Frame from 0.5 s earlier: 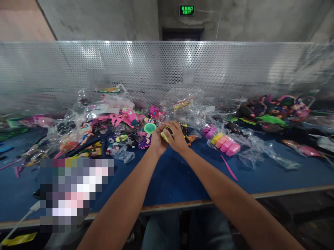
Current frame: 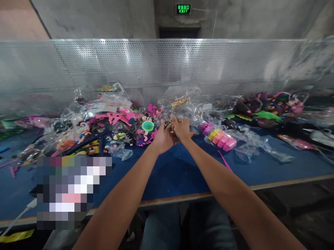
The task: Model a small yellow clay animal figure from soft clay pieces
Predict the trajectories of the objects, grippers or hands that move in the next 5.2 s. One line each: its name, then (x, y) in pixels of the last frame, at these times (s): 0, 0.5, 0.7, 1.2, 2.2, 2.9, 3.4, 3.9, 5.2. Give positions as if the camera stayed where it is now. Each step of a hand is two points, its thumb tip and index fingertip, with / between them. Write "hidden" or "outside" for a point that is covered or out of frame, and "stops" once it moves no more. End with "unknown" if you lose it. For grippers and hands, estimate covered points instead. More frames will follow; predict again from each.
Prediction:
pale yellow clay lump: (165, 127) (167, 122) (164, 126) (163, 130) (164, 132) (159, 132) (162, 133) stops
left hand: (164, 119)/(175, 125) (172, 126)/(169, 118) (169, 124)/(167, 119) (160, 118)/(164, 124) (167, 124)/(167, 133) (160, 124)/(161, 122) (165, 125)/(166, 127) (167, 128)/(168, 130) (168, 130)/(169, 134)
right hand: (171, 116)/(172, 128) (171, 117)/(164, 116) (166, 121)/(160, 119) (161, 132)/(160, 129) (164, 130)/(164, 129) (176, 141)/(176, 138) (63, 215)/(47, 230) (92, 166)/(87, 168) (99, 165)/(89, 163)

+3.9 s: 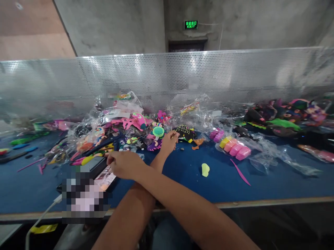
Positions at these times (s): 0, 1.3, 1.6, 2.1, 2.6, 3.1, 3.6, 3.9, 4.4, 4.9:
left hand: (178, 133)/(178, 135) (179, 136)/(180, 139) (180, 135)/(181, 139) (180, 136)/(181, 139) (181, 137)/(182, 140) (182, 138)/(183, 141) stops
right hand: (110, 167)/(105, 168) (115, 166)/(107, 164) (88, 200)/(74, 204) (89, 205)/(80, 204) (104, 179)/(93, 177) (113, 173)/(101, 170) (114, 170)/(107, 167) (121, 162)/(115, 159) (121, 164)/(118, 161) (115, 172)/(100, 169)

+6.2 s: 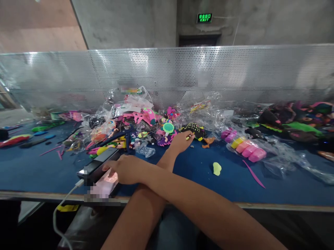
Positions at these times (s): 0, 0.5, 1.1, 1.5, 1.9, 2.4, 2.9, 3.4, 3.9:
pale yellow clay lump: (188, 138) (187, 138) (189, 139) (191, 138) (190, 140) (190, 140) (191, 140) (194, 141) (197, 143)
smartphone: (108, 181) (108, 181) (112, 177) stops
left hand: (193, 136)/(194, 138) (193, 136)/(194, 138) (196, 137)/(196, 138) (196, 137)/(197, 139) (196, 138)/(197, 140) (196, 137)/(197, 140) (197, 138)/(198, 141) (201, 140)/(201, 143) (204, 142)/(205, 144)
right hand: (119, 174)/(104, 170) (126, 164)/(112, 159) (137, 162)/(117, 159) (136, 161)/(117, 158) (134, 161)/(118, 159) (136, 158)/(119, 157) (139, 158)/(134, 162) (146, 166)/(133, 169) (146, 169)/(134, 170)

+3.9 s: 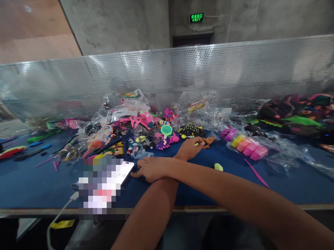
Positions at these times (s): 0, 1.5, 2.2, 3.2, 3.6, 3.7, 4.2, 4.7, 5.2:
pale yellow clay lump: (196, 144) (194, 145) (194, 145) (190, 137) (188, 134) (188, 134) (185, 131) (182, 129) (183, 128)
small pale yellow clay piece: (219, 167) (219, 167) (219, 167) (219, 167) (219, 167) (219, 167) (224, 168) (217, 162) (212, 156)
left hand: (203, 143)/(204, 145) (201, 144)/(202, 146) (201, 144)/(202, 145) (192, 125)/(198, 125) (183, 119)/(190, 116) (189, 123)/(196, 122) (186, 122)/(186, 121) (181, 125)/(180, 118) (182, 123)/(187, 125)
right hand: (145, 176)/(133, 177) (138, 176)/(124, 175) (138, 175)/(125, 172) (191, 123)/(186, 117) (177, 131)/(177, 117) (183, 124)/(181, 114) (217, 171)/(218, 167) (200, 148)/(203, 151) (185, 128)/(180, 120)

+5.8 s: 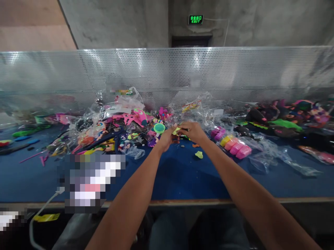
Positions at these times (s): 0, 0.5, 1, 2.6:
pale yellow clay lump: (176, 131) (173, 129) (170, 129) hidden
left hand: (177, 125)/(180, 131) (180, 128)/(178, 132) (172, 126)/(173, 123) (170, 123)/(176, 118)
right hand: (178, 130)/(175, 130) (178, 129)/(175, 125) (199, 114)/(195, 115) (157, 141)/(153, 126)

